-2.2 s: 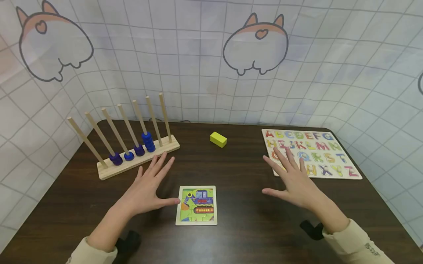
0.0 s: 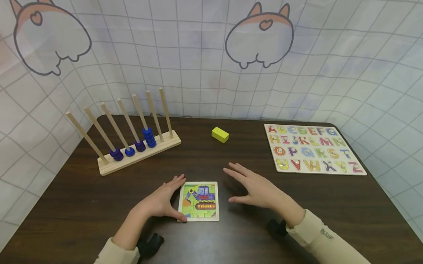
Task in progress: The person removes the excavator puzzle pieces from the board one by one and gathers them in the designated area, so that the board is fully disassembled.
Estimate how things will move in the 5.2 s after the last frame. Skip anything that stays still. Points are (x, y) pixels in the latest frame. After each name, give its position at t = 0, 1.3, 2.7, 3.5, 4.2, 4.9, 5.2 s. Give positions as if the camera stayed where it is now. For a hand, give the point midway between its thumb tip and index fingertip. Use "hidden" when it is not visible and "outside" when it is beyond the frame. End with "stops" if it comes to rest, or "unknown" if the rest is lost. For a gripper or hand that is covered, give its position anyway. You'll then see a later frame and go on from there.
right hand: (225, 183) (195, 190) (189, 192) (190, 192) (189, 187) (189, 188) (193, 189)

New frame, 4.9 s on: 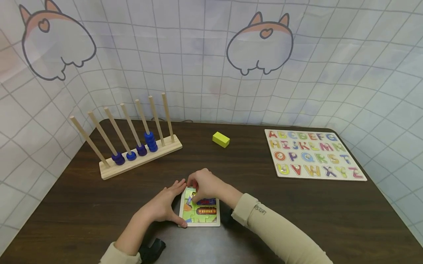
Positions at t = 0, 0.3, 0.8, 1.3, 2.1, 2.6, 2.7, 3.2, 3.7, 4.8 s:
green corner puzzle piece with excavator arm: (190, 194) (191, 194) (201, 192) (217, 188) (234, 185) (237, 184) (237, 184) (237, 185) (236, 185) hidden
right hand: (190, 192) (194, 193) (202, 189) (217, 186) (234, 183) (238, 182) (238, 182) (237, 182) (236, 181) (212, 188)

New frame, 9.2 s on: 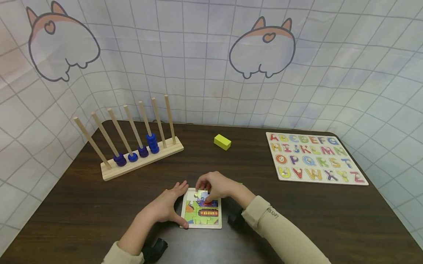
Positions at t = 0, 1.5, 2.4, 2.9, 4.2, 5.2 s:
puzzle piece with blue excavator cab window: (203, 195) (209, 192) (239, 189) (251, 189) (255, 187) (255, 187)
right hand: (200, 194) (207, 190) (236, 187) (248, 187) (238, 184) (211, 192)

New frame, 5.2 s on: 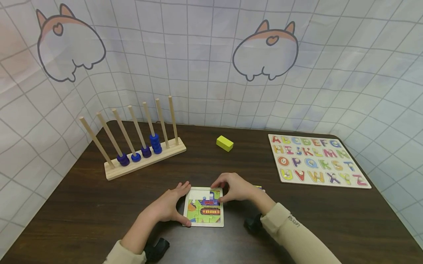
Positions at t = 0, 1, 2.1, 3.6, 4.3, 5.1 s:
green corner puzzle piece with rear of cab: (215, 194) (216, 194) (217, 194) (216, 195) (217, 194) (242, 187)
right hand: (213, 193) (211, 198) (214, 195) (213, 196) (214, 195) (240, 183)

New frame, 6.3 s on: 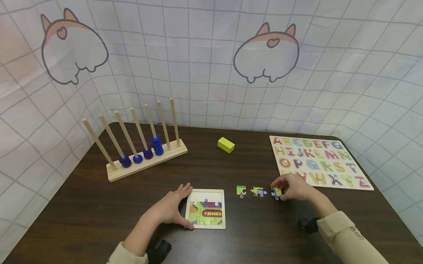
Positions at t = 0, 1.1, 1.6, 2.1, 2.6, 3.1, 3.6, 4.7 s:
right hand: (272, 190) (244, 188) (223, 191) (208, 196) (201, 202) (200, 205) (200, 205) (200, 200)

